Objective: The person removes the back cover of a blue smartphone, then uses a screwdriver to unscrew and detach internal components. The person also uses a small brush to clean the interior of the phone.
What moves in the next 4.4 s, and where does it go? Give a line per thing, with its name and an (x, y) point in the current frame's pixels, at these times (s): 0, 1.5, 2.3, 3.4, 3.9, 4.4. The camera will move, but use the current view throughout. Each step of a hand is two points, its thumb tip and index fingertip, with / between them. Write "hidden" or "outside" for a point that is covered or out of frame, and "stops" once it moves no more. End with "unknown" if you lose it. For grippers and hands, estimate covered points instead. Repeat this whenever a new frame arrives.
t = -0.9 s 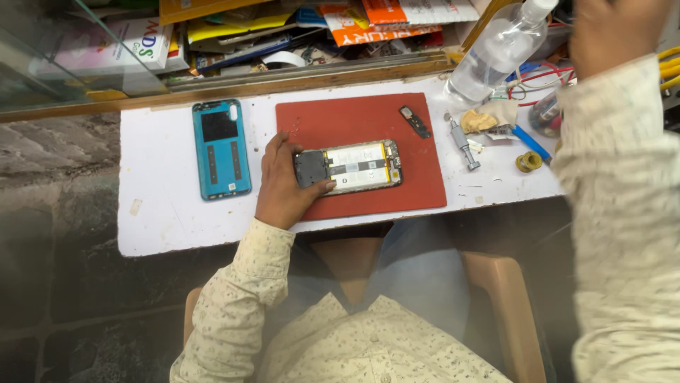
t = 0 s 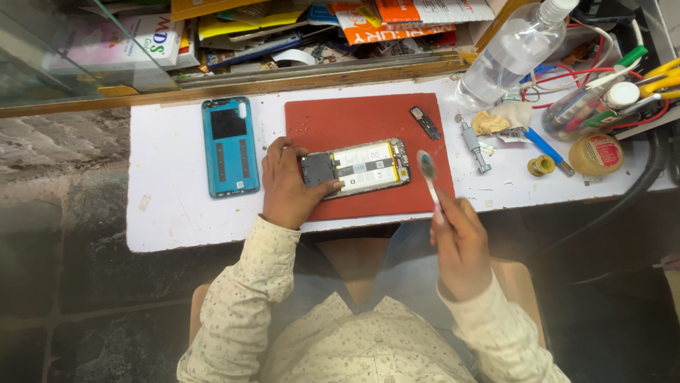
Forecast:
white toothbrush: (433, 191) (421, 147) (374, 165) (421, 161) stops
right hand: (437, 218)/(430, 195) (441, 170)/(433, 150) (384, 185)/(379, 169) (435, 187)/(428, 165) stops

